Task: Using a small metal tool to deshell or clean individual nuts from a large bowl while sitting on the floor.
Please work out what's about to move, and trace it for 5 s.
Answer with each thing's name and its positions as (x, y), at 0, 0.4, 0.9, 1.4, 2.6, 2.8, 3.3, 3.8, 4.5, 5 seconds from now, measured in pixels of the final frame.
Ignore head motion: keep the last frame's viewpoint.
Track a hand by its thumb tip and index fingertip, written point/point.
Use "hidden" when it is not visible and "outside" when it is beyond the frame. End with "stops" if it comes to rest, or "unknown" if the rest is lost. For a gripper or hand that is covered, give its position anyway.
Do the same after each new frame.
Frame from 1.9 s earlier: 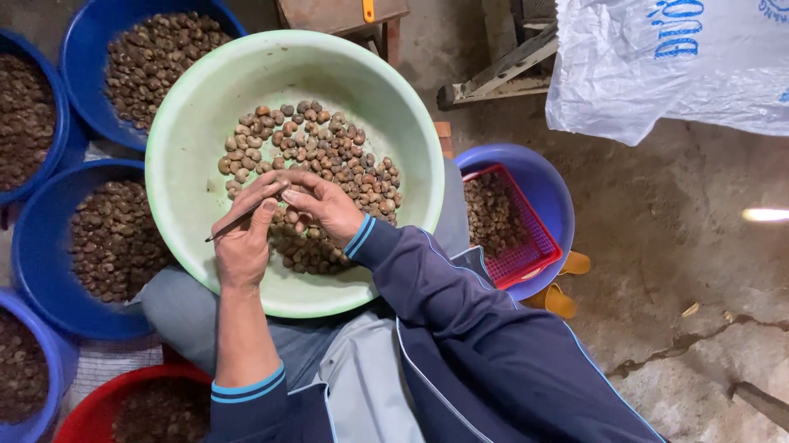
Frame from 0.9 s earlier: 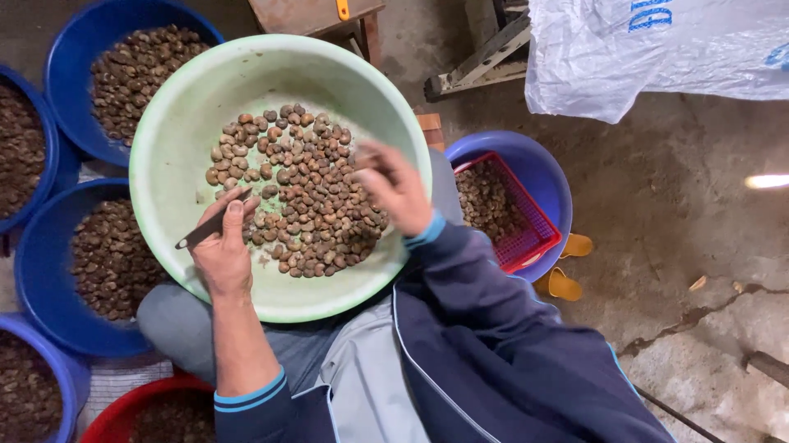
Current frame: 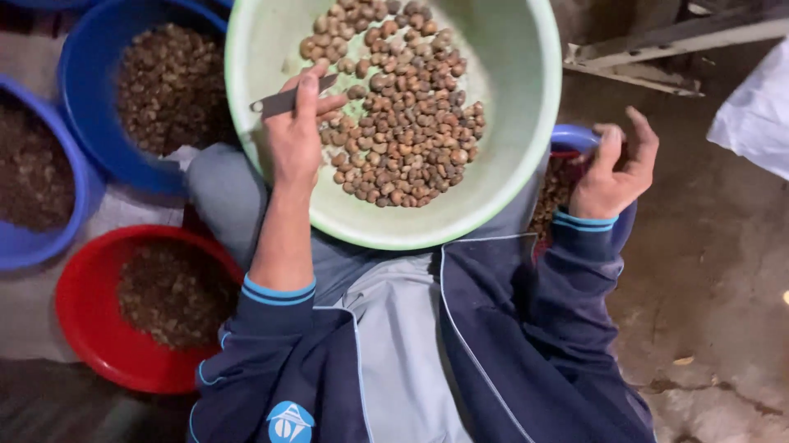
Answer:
small flat metal knife: (293, 96) (284, 101) (301, 100) (313, 106) (314, 106) (318, 106) (324, 109) (326, 109) (323, 107) (321, 101)
brown cashew nut: hidden hidden (376, 81) (365, 90) (372, 96) (373, 97) (372, 101) (375, 101) (387, 105) (572, 158)
left hand: (309, 85)/(323, 65) (299, 87)/(306, 69) (320, 93)/(323, 77) (338, 98)/(345, 81) (334, 96)/(349, 85) (339, 97)/(352, 86) (348, 102)/(357, 89) (350, 103)/(359, 94) (347, 98)/(358, 91) (344, 99)/(349, 86)
right hand: (611, 134)/(629, 113) (384, 89)/(374, 74) (379, 92)/(375, 79) (373, 98)/(366, 73) (370, 107)/(373, 83) (374, 106)/(379, 80) (370, 108)/(376, 81) (370, 109)/(382, 78) (384, 115)/(391, 81) (571, 160)/(576, 152)

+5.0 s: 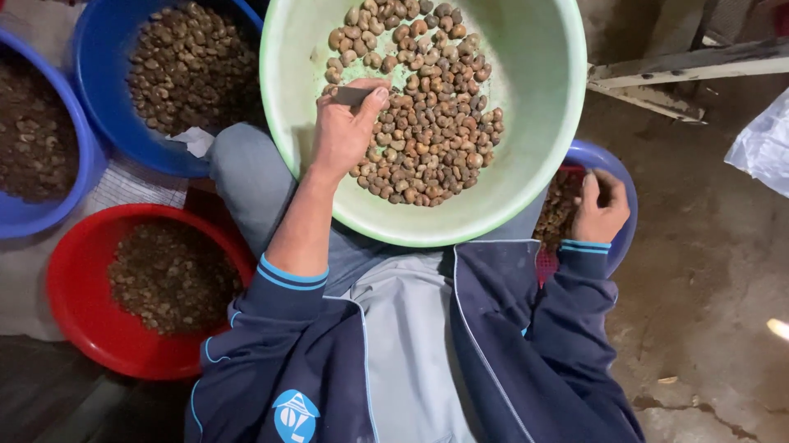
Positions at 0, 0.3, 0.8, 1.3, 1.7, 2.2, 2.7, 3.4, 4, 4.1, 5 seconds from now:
brown cashew nut: hidden hidden hidden (462, 46) (404, 92) (405, 96) (406, 97) (401, 94) (404, 97) stops
left hand: (383, 96)/(388, 85) (382, 100)/(387, 88) (373, 100)/(377, 85) (370, 98)/(374, 83) (384, 99)/(390, 81) (384, 99)/(395, 88) (397, 102)/(404, 90) (386, 93)/(395, 80) stops
right hand: (590, 177)/(594, 171) (575, 191)/(588, 183) (465, 54)/(463, 30) (459, 63)/(462, 45) (409, 104)/(412, 79) (405, 100)/(410, 86) (404, 100)/(410, 80) (399, 103)/(411, 84) (393, 106)/(409, 84) (397, 106)/(410, 87) (395, 108)/(410, 91)

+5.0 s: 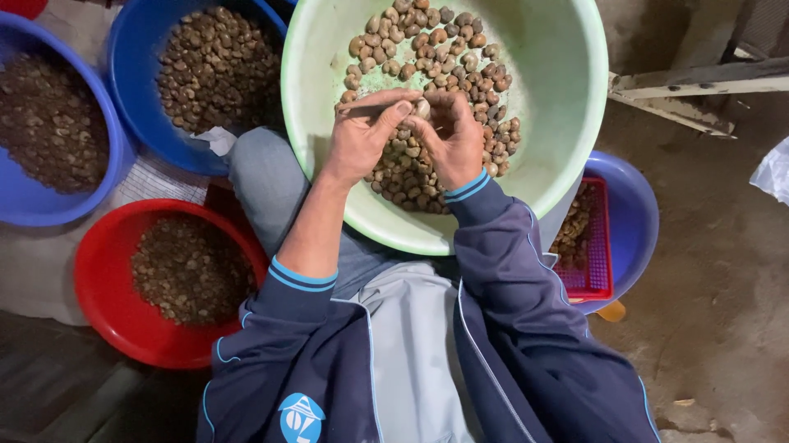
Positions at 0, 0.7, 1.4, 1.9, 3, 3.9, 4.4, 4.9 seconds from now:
brown cashew nut: (420, 107) (424, 107) (616, 180) hidden hidden hidden hidden hidden
brown cashew nut: hidden hidden hidden hidden (426, 87) (421, 105) (423, 107) (431, 99)
left hand: (404, 105)/(415, 92) (406, 105)/(417, 89) (396, 103)/(402, 90) (395, 104)/(400, 91) (389, 102)/(394, 88) (401, 108)/(414, 96) (405, 110)/(414, 96) (394, 101)/(403, 88)
right hand: (410, 115)/(426, 99) (442, 102)/(419, 109) (633, 182)/(616, 179) (647, 165)/(655, 149) (427, 93)/(428, 82) (423, 117)/(432, 99) (420, 121)/(435, 90) (429, 109)/(435, 88)

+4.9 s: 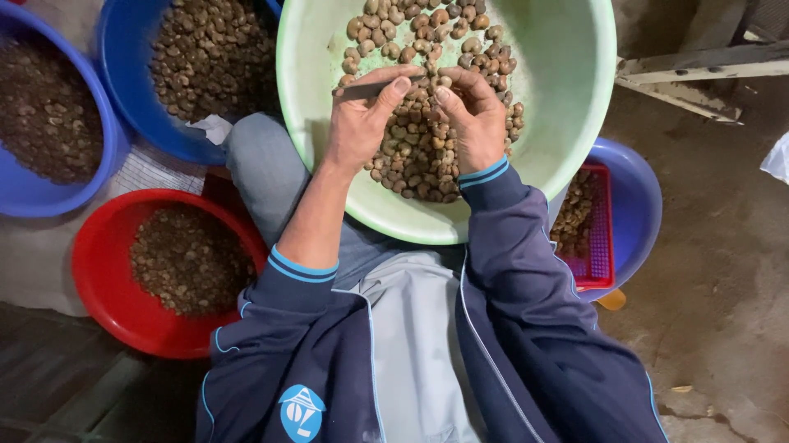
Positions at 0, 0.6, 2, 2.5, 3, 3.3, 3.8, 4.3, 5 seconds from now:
small flat metal knife: (375, 89) (385, 96) (387, 95) (389, 92) (369, 81) (359, 81) (360, 80) (343, 80) (368, 94)
brown cashew nut: (443, 84) (433, 84) (435, 93) (437, 91) (632, 149) hidden hidden hidden hidden
left hand: (405, 84)/(414, 71) (418, 94)/(425, 71) (418, 94)/(427, 80) (416, 90)/(427, 77) (397, 82)/(402, 64) (385, 75)/(394, 66) (388, 75)/(391, 64) (370, 75)/(372, 60) (390, 94)/(395, 82)
right hand: (439, 94)/(446, 72) (450, 88)/(441, 87) (437, 103)/(448, 86) (436, 105)/(449, 92) (621, 161)/(644, 157) (614, 191)/(620, 202) (667, 151)/(678, 140) (434, 123)/(434, 104) (416, 100)/(426, 85)

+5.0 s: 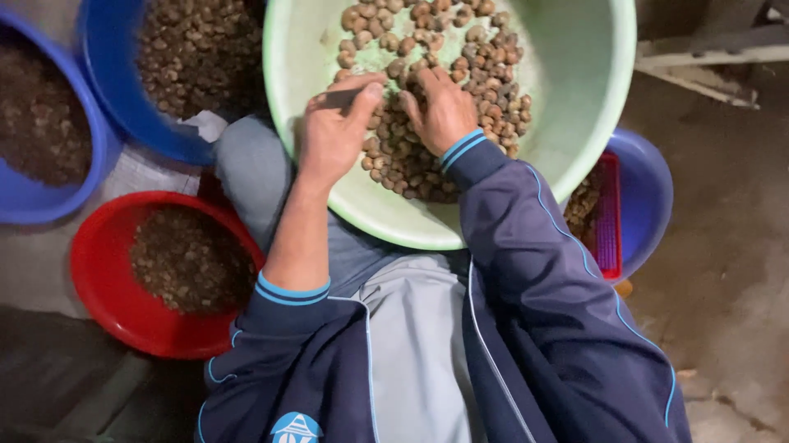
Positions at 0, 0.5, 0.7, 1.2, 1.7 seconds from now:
small flat metal knife: (351, 95) (362, 88) (367, 93) (371, 95) (365, 94)
brown cashew nut: hidden (401, 88) (409, 92) (423, 96) (617, 173)
left hand: (375, 95)/(381, 81) (395, 86)/(400, 74) (400, 93)/(404, 80) (400, 93)/(404, 81) (395, 95)/(398, 86)
right hand: (408, 95)/(419, 80) (402, 101)/(407, 94) (407, 101)/(420, 88) (419, 106)/(434, 95) (613, 178)/(628, 173)

